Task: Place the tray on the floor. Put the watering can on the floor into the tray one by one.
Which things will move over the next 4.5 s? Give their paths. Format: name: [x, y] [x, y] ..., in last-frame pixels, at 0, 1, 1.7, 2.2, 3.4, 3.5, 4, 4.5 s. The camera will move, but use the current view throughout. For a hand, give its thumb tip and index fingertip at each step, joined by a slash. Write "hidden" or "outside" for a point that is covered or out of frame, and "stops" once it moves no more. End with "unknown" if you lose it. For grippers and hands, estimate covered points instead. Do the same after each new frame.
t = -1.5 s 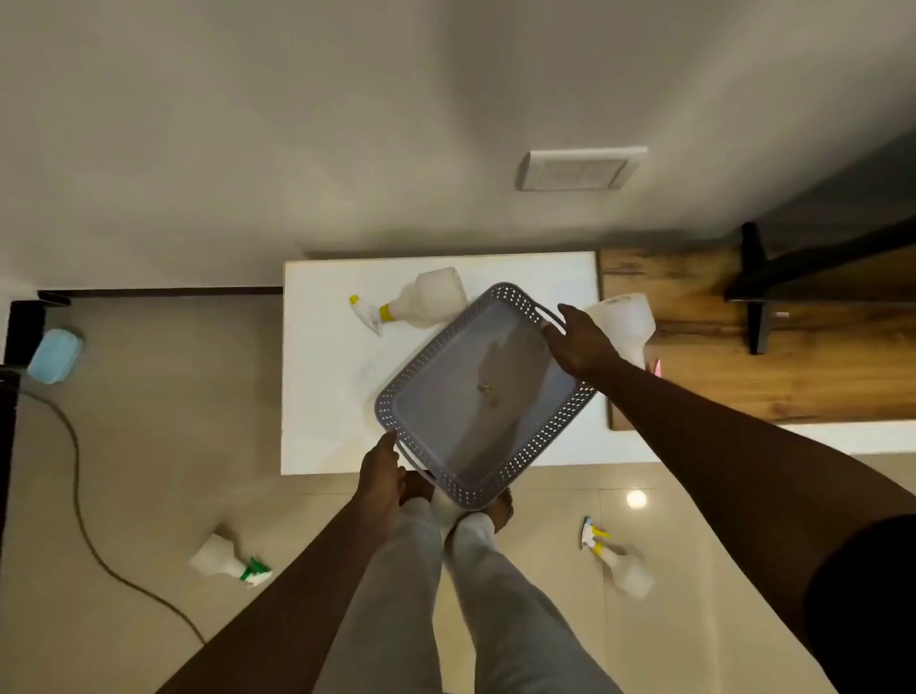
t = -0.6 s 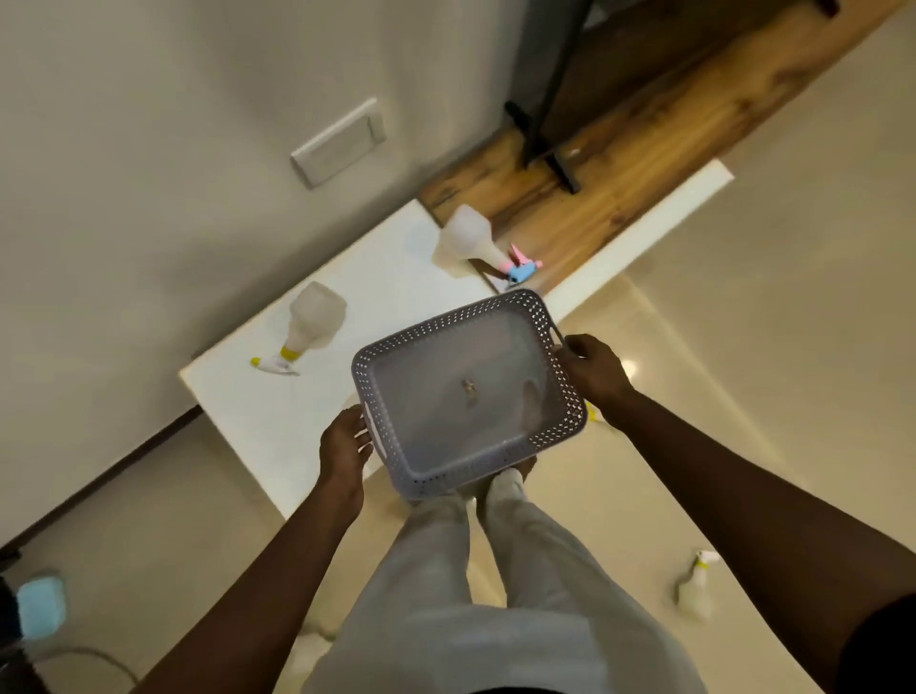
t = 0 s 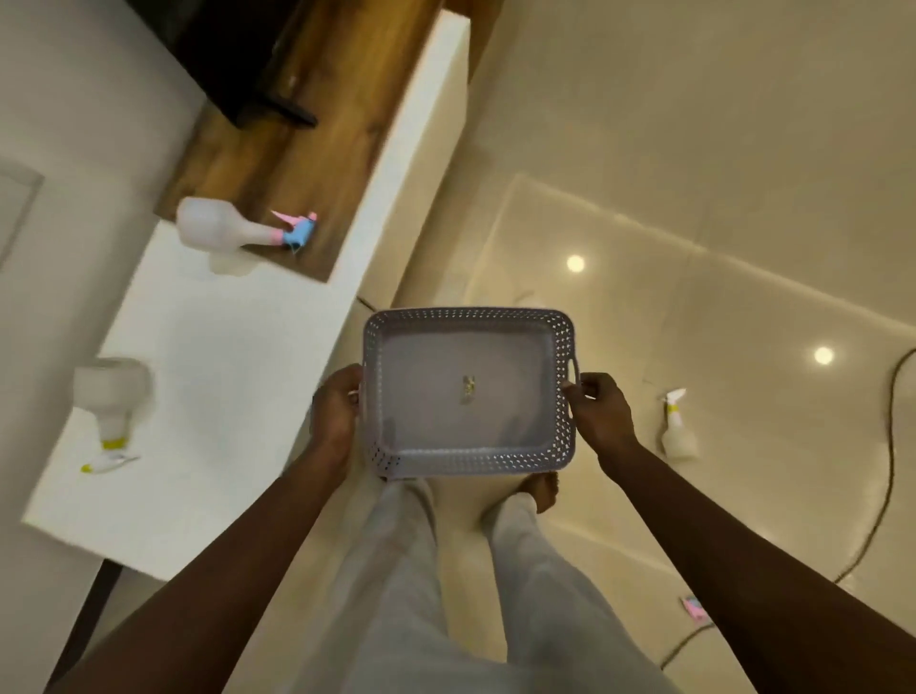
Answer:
gray perforated plastic tray: [469, 391] [536, 406] stops
spray bottle with yellow trigger and blue tip: [521, 315] [521, 315] [521, 315] [521, 315] [516, 374] stops
left hand: [360, 377]/[384, 377] [488, 380]/[488, 389] [491, 361]/[487, 355] [522, 316]/[531, 323] [513, 393]/[510, 365] [512, 388]/[509, 367] [508, 391]/[503, 369] [573, 435]/[571, 422]
right hand: [567, 381]/[576, 379] [586, 421]/[598, 423] [584, 402]/[601, 395] [528, 309]/[530, 290] [518, 390]/[531, 365] [514, 389]/[528, 364] [508, 390]/[525, 365] [613, 431]/[624, 411]

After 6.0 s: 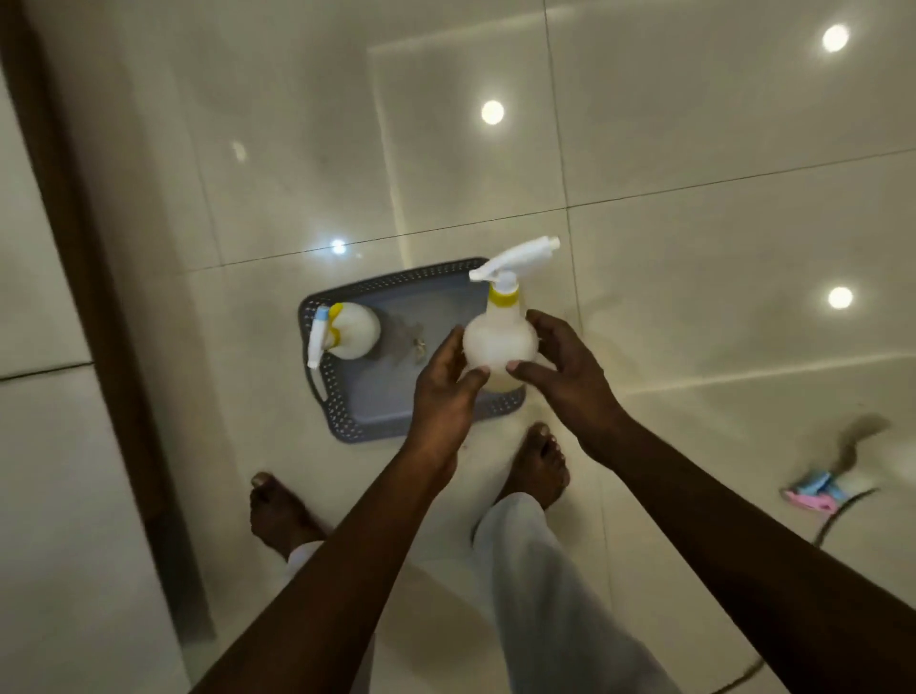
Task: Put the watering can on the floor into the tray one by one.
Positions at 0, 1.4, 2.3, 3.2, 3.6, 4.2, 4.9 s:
spray bottle with white head and yellow collar: [501, 329] [360, 398] stops
spray bottle with blue head and pink trigger: hidden hidden outside outside outside [399, 350] [407, 314]
left hand: [486, 371]/[472, 328] [280, 521]/[268, 461] outside outside outside [401, 375]/[397, 352] [404, 329]/[401, 315]
right hand: [511, 368]/[530, 317] [363, 505]/[372, 457] outside outside outside [392, 376]/[406, 318] [409, 336]/[407, 295]

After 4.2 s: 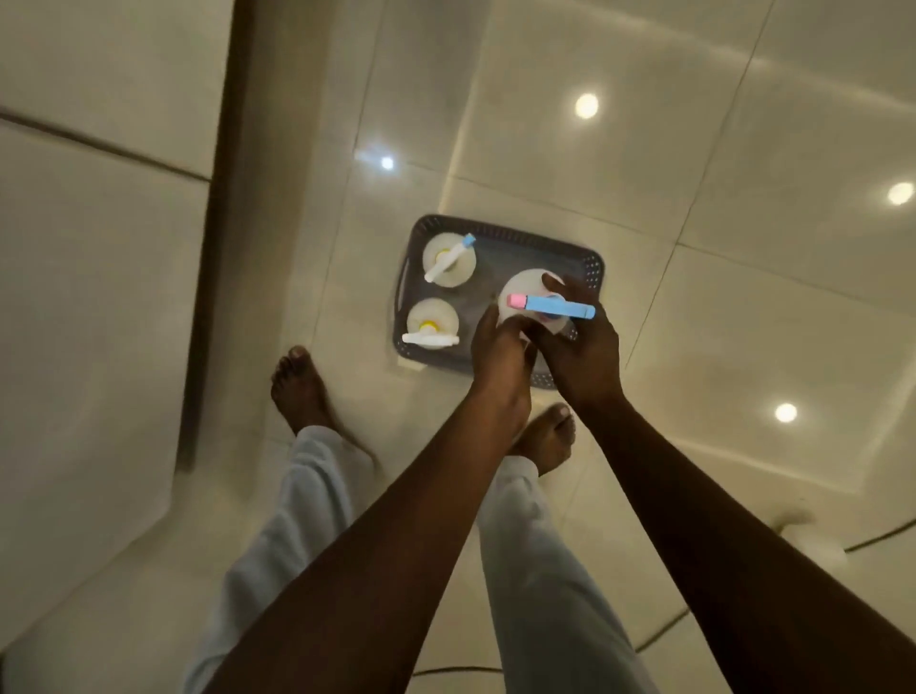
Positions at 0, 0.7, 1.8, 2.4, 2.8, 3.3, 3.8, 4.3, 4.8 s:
spray bottle with blue head and pink trigger: [535, 303] [510, 270] stops
spray bottle with yellow collar and tip: outside outside outside outside outside outside [331, 373] [508, 393] [493, 346]
left hand: [529, 324]/[521, 303] [502, 282]/[500, 268] outside outside outside outside [238, 307]/[286, 350] [482, 371]/[502, 403] [475, 342]/[480, 349]
right hand: [525, 323]/[551, 280] [506, 290]/[518, 254] outside outside outside outside [268, 377]/[336, 290] [508, 383]/[534, 364] [496, 339]/[506, 334]

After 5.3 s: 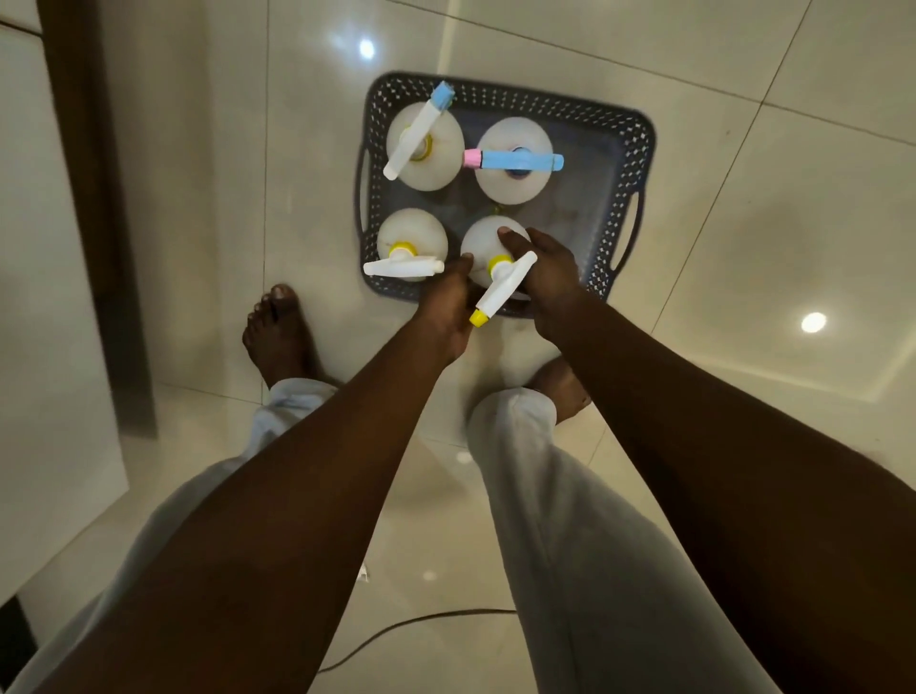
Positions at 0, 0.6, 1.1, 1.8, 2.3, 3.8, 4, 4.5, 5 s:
spray bottle with pink head and blue trigger: [862, 496] [862, 496] [862, 496] [862, 496] [862, 496] [880, 488] [812, 446] [708, 342] [631, 235]
left hand: [474, 259]/[486, 267] [489, 382]/[496, 369] [862, 531]/[866, 496] outside outside outside/[878, 460] [845, 434]/[791, 410] [696, 313]/[674, 330] [613, 226]/[630, 252]
right hand: [499, 234]/[517, 235] [600, 354]/[591, 360] [874, 590]/[862, 537] outside outside outside outside [813, 304]/[790, 262] [667, 192]/[668, 178]

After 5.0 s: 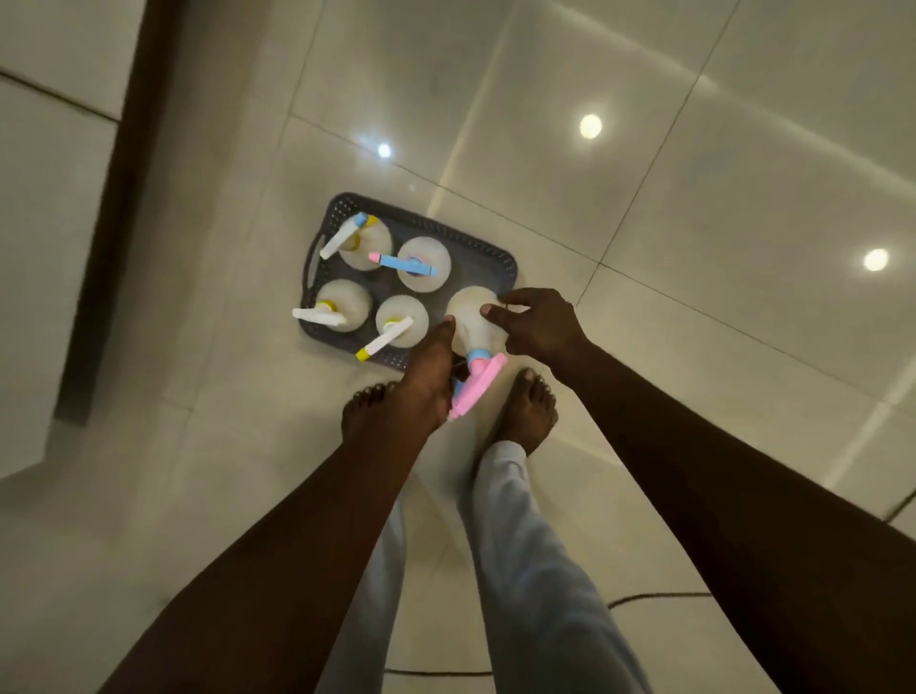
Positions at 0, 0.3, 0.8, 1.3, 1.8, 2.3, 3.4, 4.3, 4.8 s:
spray bottle with pink head and blue trigger: [477, 328] [479, 301] [472, 290] stops
left hand: [456, 318]/[477, 339] [461, 296]/[479, 321] [459, 284]/[475, 300] [462, 288]/[477, 298] [435, 356]/[448, 357] [91, 535]/[138, 507] outside outside outside
right hand: [483, 304]/[498, 296] [478, 277]/[493, 271] [473, 262]/[486, 268] [472, 268]/[485, 270] [501, 328]/[501, 320] [182, 546]/[185, 510] outside outside outside

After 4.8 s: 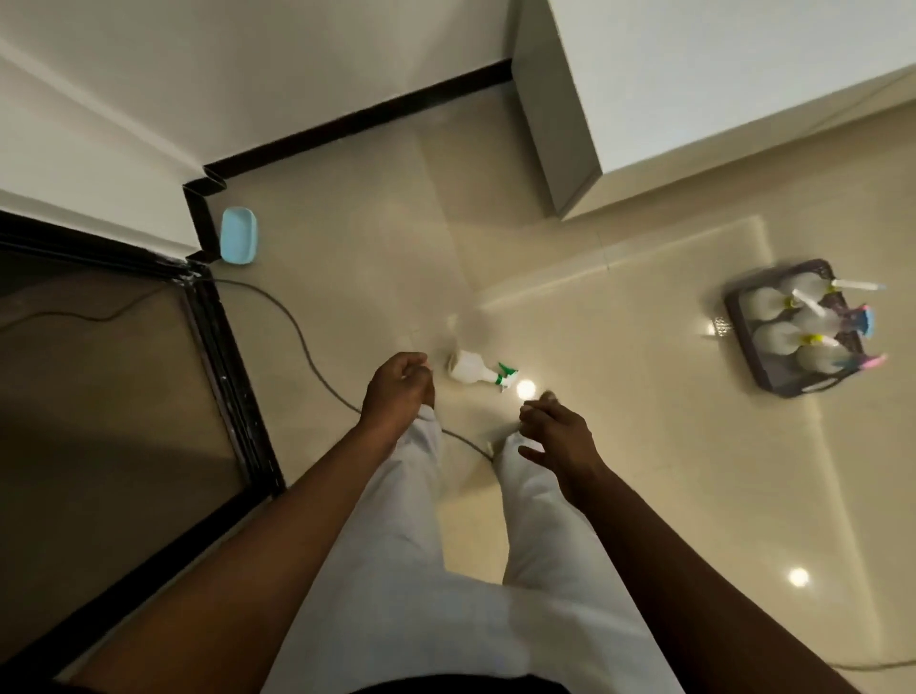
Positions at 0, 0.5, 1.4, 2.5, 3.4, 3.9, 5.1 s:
spray bottle with green trigger: [477, 369] [477, 369] [487, 365] [875, 444] outside [890, 395] [801, 372]
left hand: [424, 367]/[429, 359] [449, 336]/[446, 326] [478, 354]/[476, 343] [862, 441]/[871, 403] outside [899, 388]/[899, 393] [803, 366]/[794, 371]
right hand: [523, 411]/[520, 411] [484, 368]/[484, 377] [490, 364]/[486, 370] [906, 467]/[907, 452] outside [889, 406]/[903, 392] [807, 377]/[815, 367]

